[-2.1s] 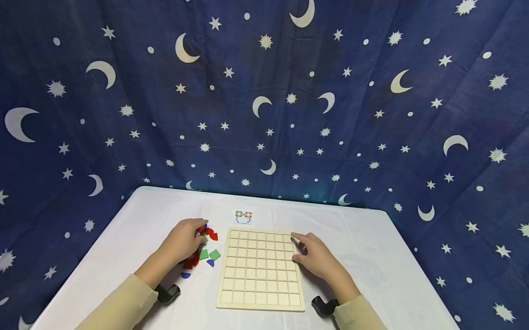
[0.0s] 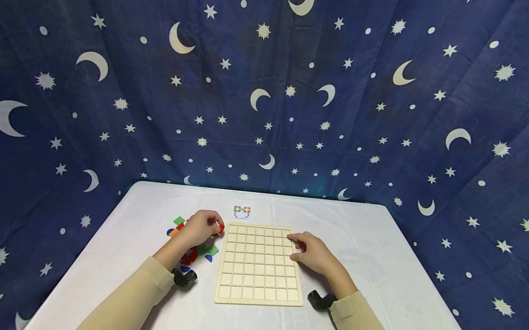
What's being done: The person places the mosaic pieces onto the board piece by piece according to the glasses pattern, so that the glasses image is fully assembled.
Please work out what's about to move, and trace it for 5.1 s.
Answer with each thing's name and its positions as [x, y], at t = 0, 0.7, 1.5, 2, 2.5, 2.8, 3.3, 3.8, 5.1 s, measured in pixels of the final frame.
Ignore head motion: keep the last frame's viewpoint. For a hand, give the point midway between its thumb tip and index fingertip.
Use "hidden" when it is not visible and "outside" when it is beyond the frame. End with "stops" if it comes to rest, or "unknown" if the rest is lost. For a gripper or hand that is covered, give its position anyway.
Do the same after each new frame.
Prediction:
red quarter-circle tile: [221, 228] [233, 235] stops
green square tile: [202, 236] [202, 236] [202, 236] [202, 236] [202, 236] [201, 234] [211, 232] [238, 234] [242, 238]
left hand: [221, 229] [233, 234] [232, 239] [210, 227] [201, 234] [201, 236] [210, 232] [237, 233] [243, 240]

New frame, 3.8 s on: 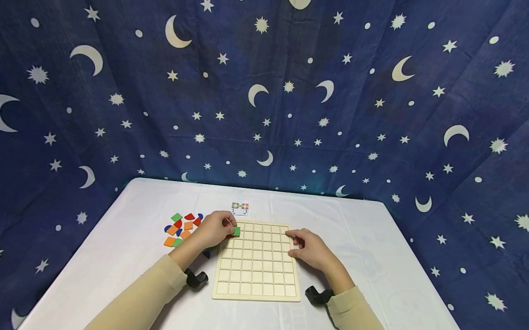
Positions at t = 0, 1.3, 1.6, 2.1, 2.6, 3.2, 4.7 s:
red quarter-circle tile: [178, 224] [178, 224] [178, 224] [178, 224] [178, 224] [178, 224] [197, 222]
left hand: [235, 230] [241, 236] [238, 236] [237, 236] [210, 230] [180, 225] [197, 223]

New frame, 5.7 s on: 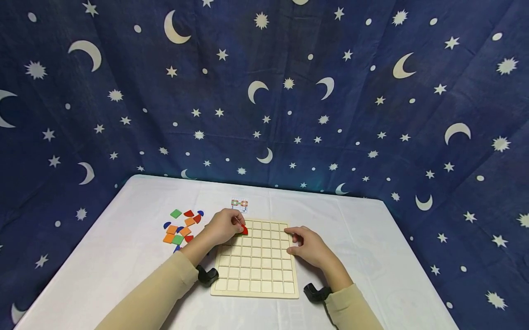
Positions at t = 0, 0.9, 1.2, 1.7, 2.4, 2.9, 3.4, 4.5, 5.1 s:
green square tile: [199, 243] [199, 243] [199, 243] [199, 243] [199, 243] [199, 243] [202, 236] [219, 238] [227, 240]
left hand: [244, 229] [248, 236] [246, 235] [246, 234] [210, 227] [200, 241] [199, 243] [219, 241] [228, 242]

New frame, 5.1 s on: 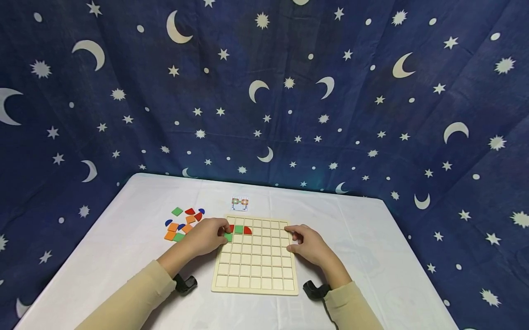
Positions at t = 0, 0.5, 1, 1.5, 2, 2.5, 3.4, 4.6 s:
red quarter-circle tile: [190, 211] [190, 211] [190, 211] [190, 211] [192, 211] [200, 216] [227, 246] [227, 246]
left hand: [229, 240] [229, 240] [205, 223] [190, 213] [192, 214] [201, 217] [226, 246] [218, 243]

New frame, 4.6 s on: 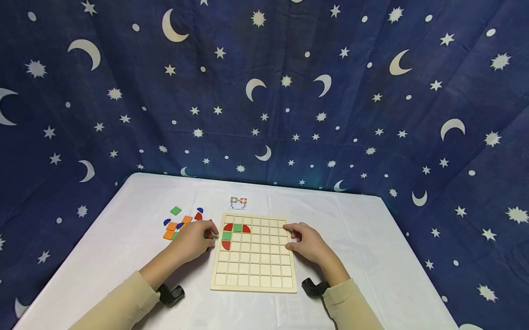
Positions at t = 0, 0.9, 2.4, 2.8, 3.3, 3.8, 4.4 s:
green square tile: hidden [210, 238] [236, 245] stops
left hand: [216, 242] [210, 240] [237, 249] [236, 249] [216, 241] [208, 227] [208, 227]

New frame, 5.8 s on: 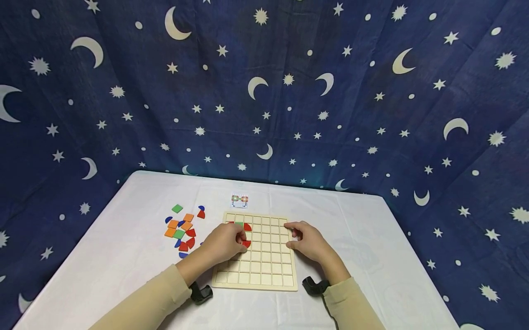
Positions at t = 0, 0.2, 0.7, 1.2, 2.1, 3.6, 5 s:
green square tile: [179, 234] [179, 234] [179, 234] [179, 234] [179, 234] [234, 236] [247, 236]
left hand: [246, 248] [246, 248] [245, 248] [223, 243] [179, 236] [233, 234] [246, 236]

